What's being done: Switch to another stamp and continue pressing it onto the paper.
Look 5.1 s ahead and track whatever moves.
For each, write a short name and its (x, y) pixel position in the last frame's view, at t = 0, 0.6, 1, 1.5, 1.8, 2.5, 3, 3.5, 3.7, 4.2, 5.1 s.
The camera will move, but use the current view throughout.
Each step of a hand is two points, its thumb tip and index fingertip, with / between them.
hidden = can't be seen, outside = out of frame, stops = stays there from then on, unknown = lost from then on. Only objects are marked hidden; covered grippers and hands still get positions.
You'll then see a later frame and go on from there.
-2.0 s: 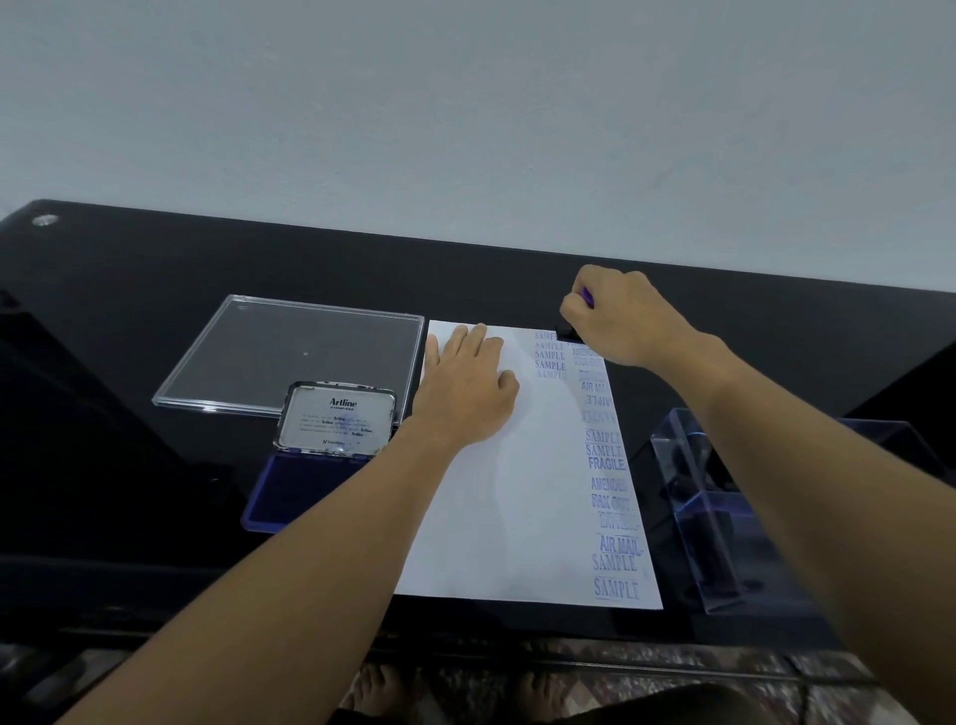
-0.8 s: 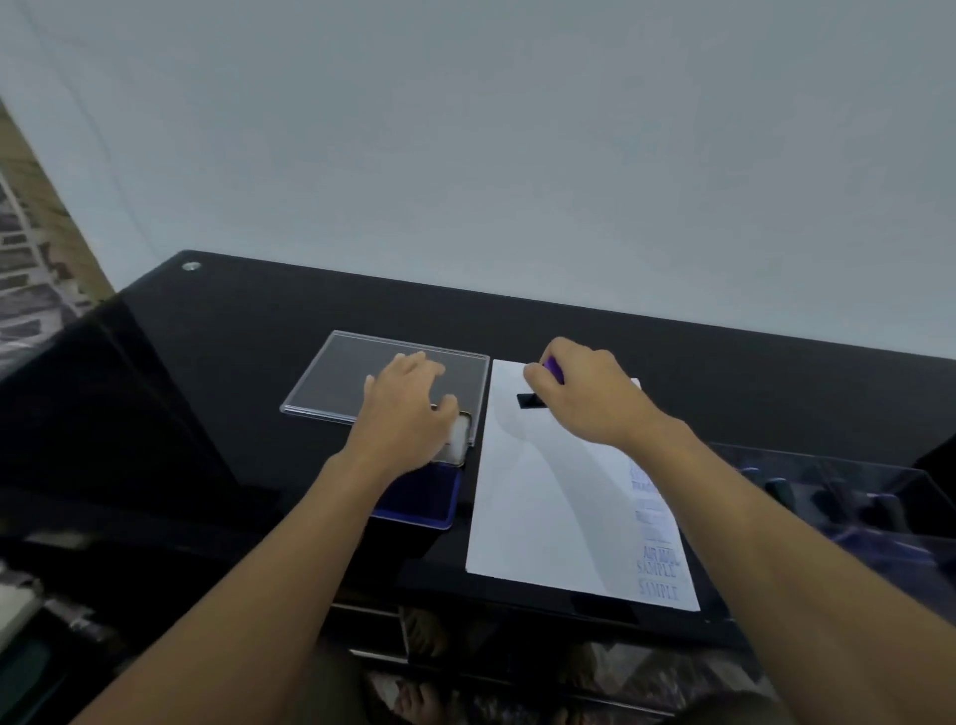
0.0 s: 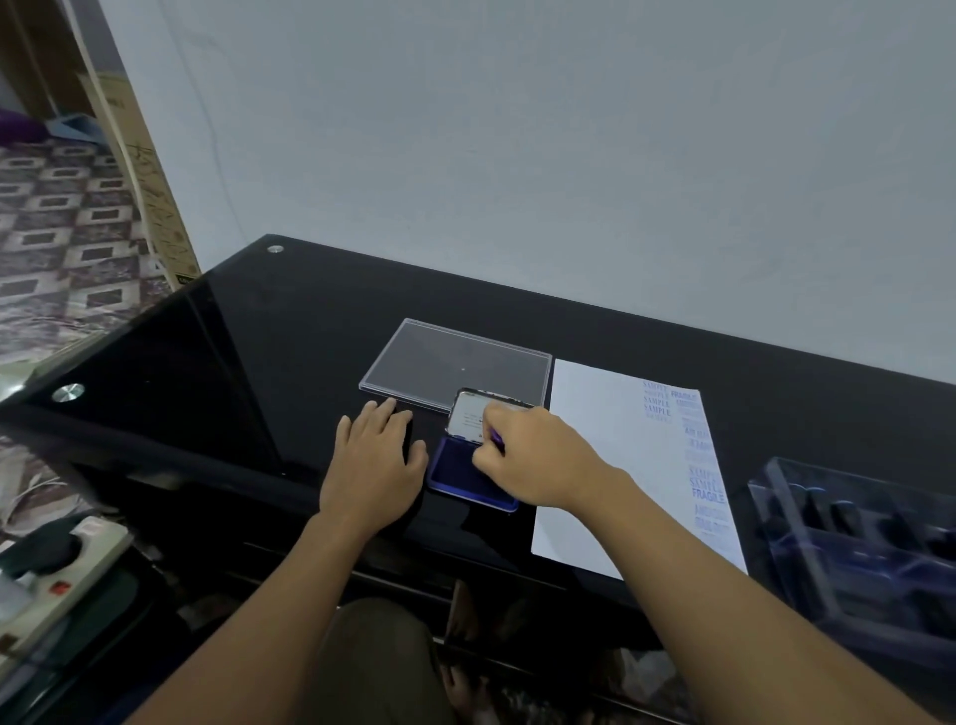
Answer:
black rubber stamp with purple top: (493, 450) (492, 459) (493, 459) (494, 458) (492, 457) (591, 378) (711, 407) (697, 418) (686, 413) (670, 410) (664, 413)
left hand: (417, 438)/(405, 407) (417, 438)/(405, 408) (418, 439)/(406, 409) (417, 439)/(406, 409) (418, 439)/(406, 409) (461, 394)/(456, 368) (585, 383)/(580, 363) (624, 400)/(619, 380) (622, 407)/(617, 378) (621, 412)/(616, 394) (622, 415)/(617, 396)
right hand: (483, 441)/(497, 447) (481, 450)/(493, 452) (481, 449)/(493, 451) (479, 450)/(489, 450) (478, 450)/(490, 450) (590, 362)/(589, 374) (722, 378)/(717, 400) (692, 395)/(700, 414) (679, 392)/(687, 408) (662, 388)/(674, 403) (662, 397)/(675, 409)

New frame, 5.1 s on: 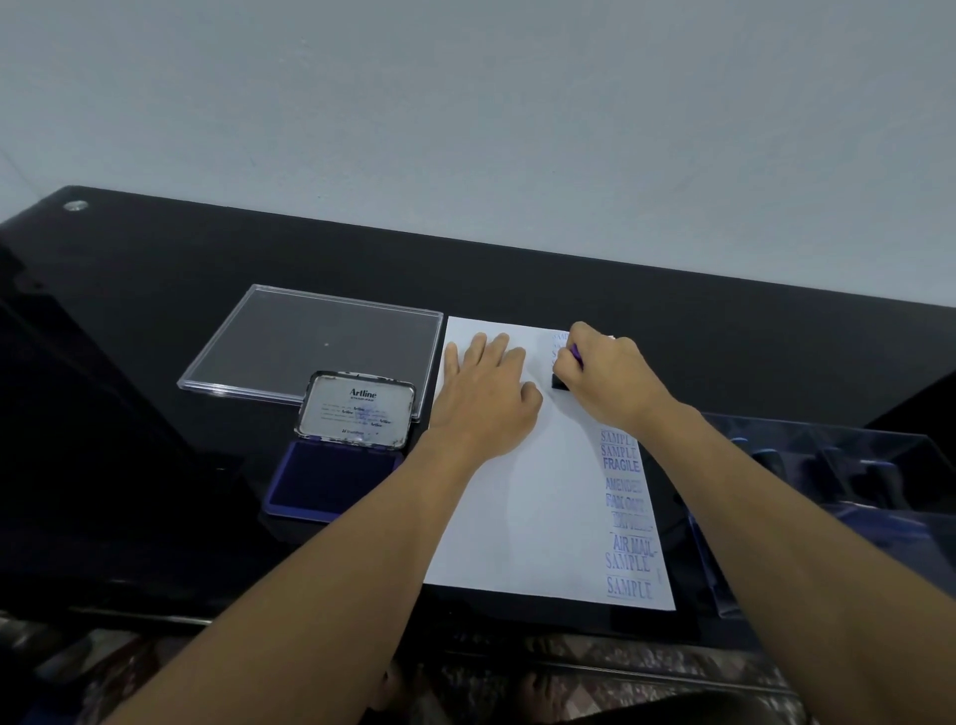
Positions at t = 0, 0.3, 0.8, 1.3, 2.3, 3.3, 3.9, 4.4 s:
black rubber stamp with purple top: (569, 371) (568, 371) (569, 371) (568, 372) (602, 336) (611, 316) (445, 404) (327, 445)
left hand: (522, 378)/(519, 354) (523, 376)/(518, 351) (521, 376)/(518, 351) (521, 376)/(518, 352) (519, 375)/(518, 347) (501, 324)/(498, 295) (326, 382)/(324, 347) (242, 435)/(237, 391)
right hand: (566, 351)/(580, 366) (564, 352)/(576, 363) (561, 352)/(574, 360) (561, 352)/(576, 361) (600, 311)/(605, 329) (605, 289)/(612, 298) (441, 380)/(460, 398) (314, 421)/(341, 434)

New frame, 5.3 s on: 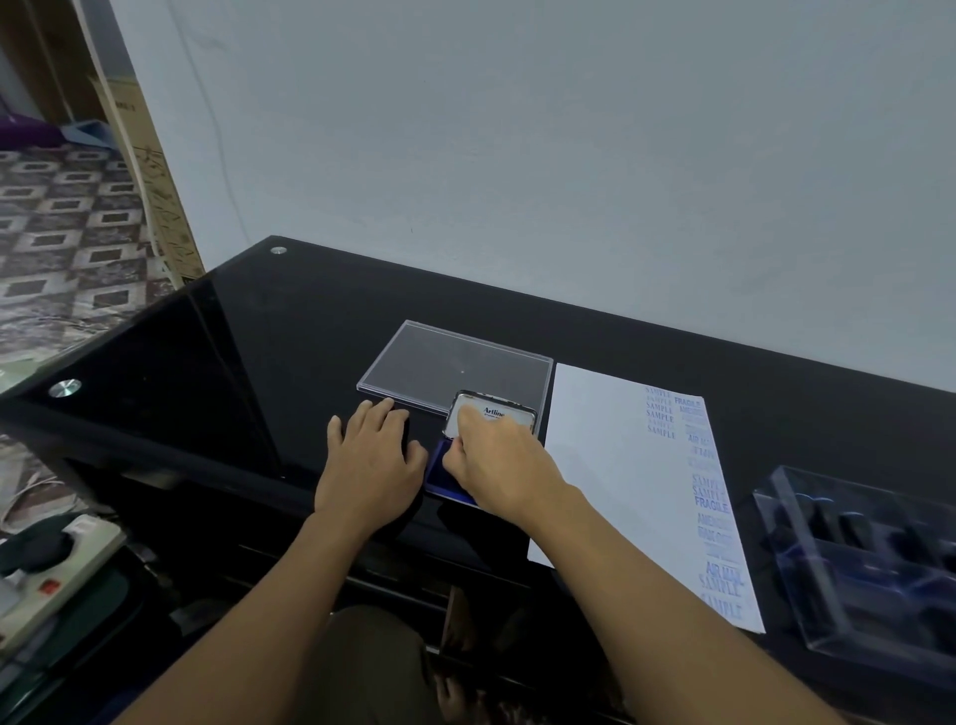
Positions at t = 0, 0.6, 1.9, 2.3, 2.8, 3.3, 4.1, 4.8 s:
black rubber stamp with purple top: (465, 451) (466, 452) (462, 449) (465, 453) (465, 452) (466, 450) (597, 394) (689, 405)
left hand: (411, 439)/(403, 408) (413, 439)/(404, 411) (412, 440)/(404, 415) (412, 441)/(405, 414) (411, 441)/(404, 414) (410, 441)/(403, 411) (510, 379)/(504, 354) (627, 395)/(616, 387)
right hand: (453, 439)/(468, 441) (459, 447)/(470, 444) (455, 439)/(467, 439) (461, 444)/(474, 444) (459, 442)/(469, 441) (459, 440)/(469, 440) (597, 378)/(603, 386) (684, 383)/(687, 400)

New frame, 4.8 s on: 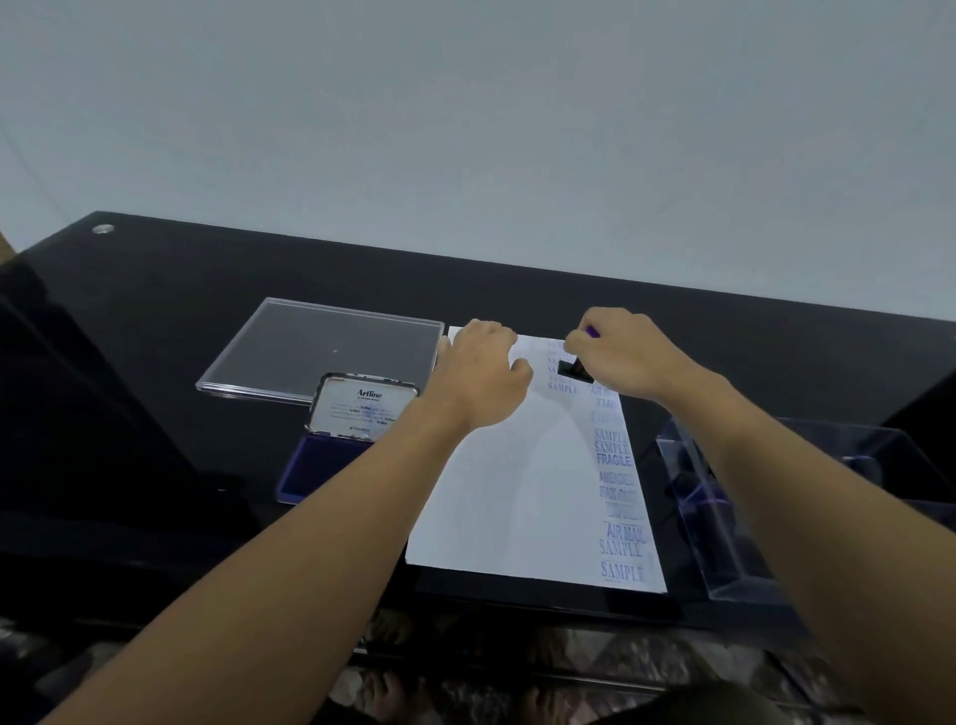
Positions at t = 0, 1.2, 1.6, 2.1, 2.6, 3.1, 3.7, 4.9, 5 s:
black rubber stamp with purple top: (581, 357) (563, 382) (563, 382) (562, 383) (563, 384) (562, 383) (563, 383) (609, 337) (614, 335)
left hand: (516, 354)/(508, 347) (517, 385)/(511, 382) (520, 385)/(515, 367) (520, 384)/(515, 363) (519, 386)/(515, 369) (521, 384)/(516, 363) (520, 385)/(516, 363) (520, 366)/(518, 341) (519, 362)/(518, 339)
right hand: (573, 333)/(579, 351) (560, 363)/(574, 374) (557, 364)/(568, 369) (555, 360)/(565, 365) (560, 366)/(567, 371) (561, 367)/(567, 371) (555, 362)/(563, 365) (612, 310)/(623, 334) (617, 306)/(623, 329)

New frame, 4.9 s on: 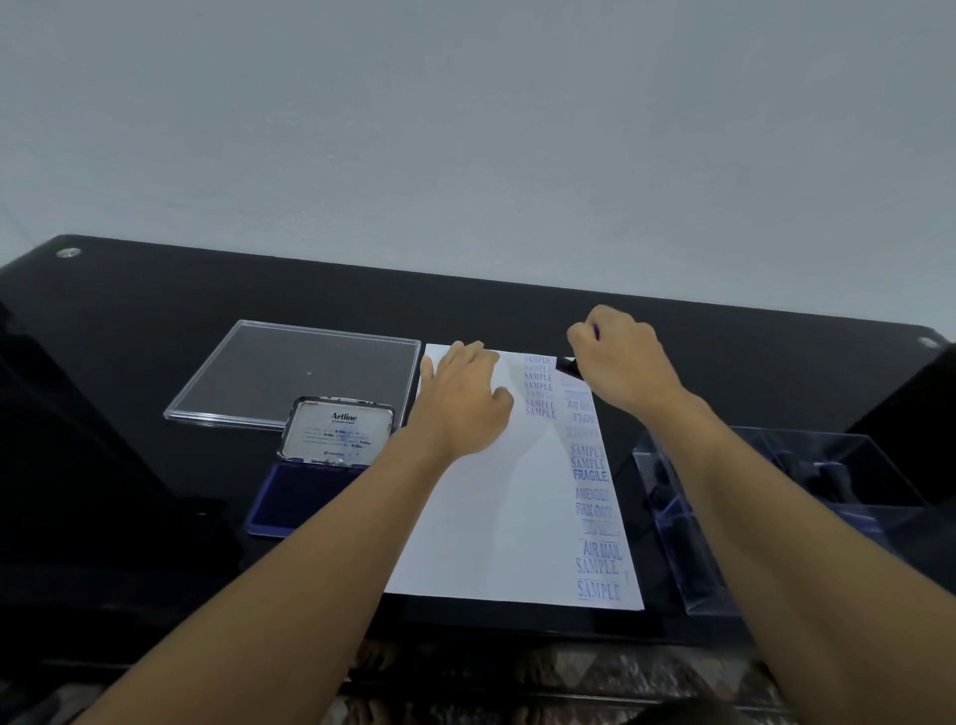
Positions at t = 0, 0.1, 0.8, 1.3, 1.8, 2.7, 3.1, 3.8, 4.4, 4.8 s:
black rubber stamp with purple top: (581, 353) (587, 351) (598, 357) (627, 373) (842, 466) outside outside outside stops
left hand: (496, 384)/(494, 357) (494, 380)/(493, 356) (489, 386)/(486, 354) (498, 398)/(494, 363) (669, 464)/(652, 425) (807, 516)/(791, 468) (785, 512)/(771, 458) (735, 483)/(728, 440) (661, 482)/(653, 441) (647, 490)/(636, 448)
right hand: (584, 326)/(595, 350) (588, 322)/(595, 344) (594, 325)/(598, 343) (620, 335)/(622, 357) (761, 413)/(759, 431) (907, 535)/(919, 541) (873, 563)/(894, 556) (876, 525)/(884, 537) (691, 520)/(745, 545) (691, 529)/(736, 549)

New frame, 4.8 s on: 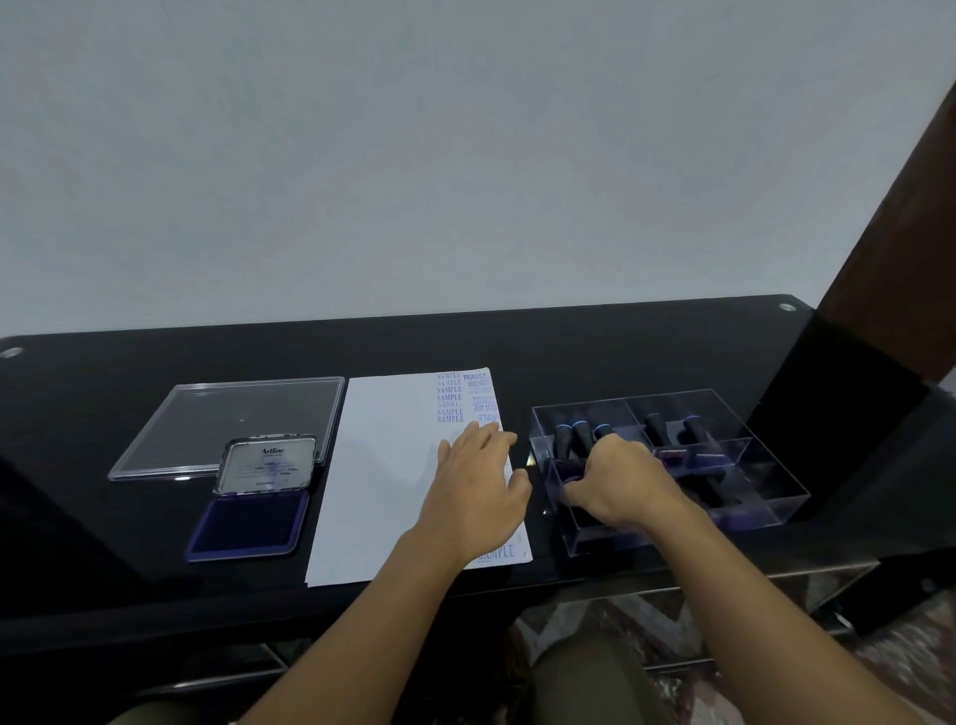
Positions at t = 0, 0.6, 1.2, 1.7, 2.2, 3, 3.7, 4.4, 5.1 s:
black rubber stamp with purple top: (586, 499) (538, 444) (325, 458) (230, 489) (209, 498) (217, 505) (219, 505) (215, 502) (393, 397)
left hand: (521, 461)/(515, 430) (466, 457)/(461, 419) (221, 476)/(219, 442) (163, 508)/(156, 478) (168, 512)/(157, 480) (166, 514)/(158, 481) (166, 514)/(156, 482) (169, 512)/(157, 479) (254, 424)/(253, 398)
right hand: (566, 487)/(597, 495) (530, 407)/(541, 424) (319, 420)/(332, 442) (218, 465)/(233, 480) (181, 480)/(198, 485) (191, 496)/(211, 493) (195, 496)/(214, 491) (187, 493)/(206, 491) (374, 376)/(393, 391)

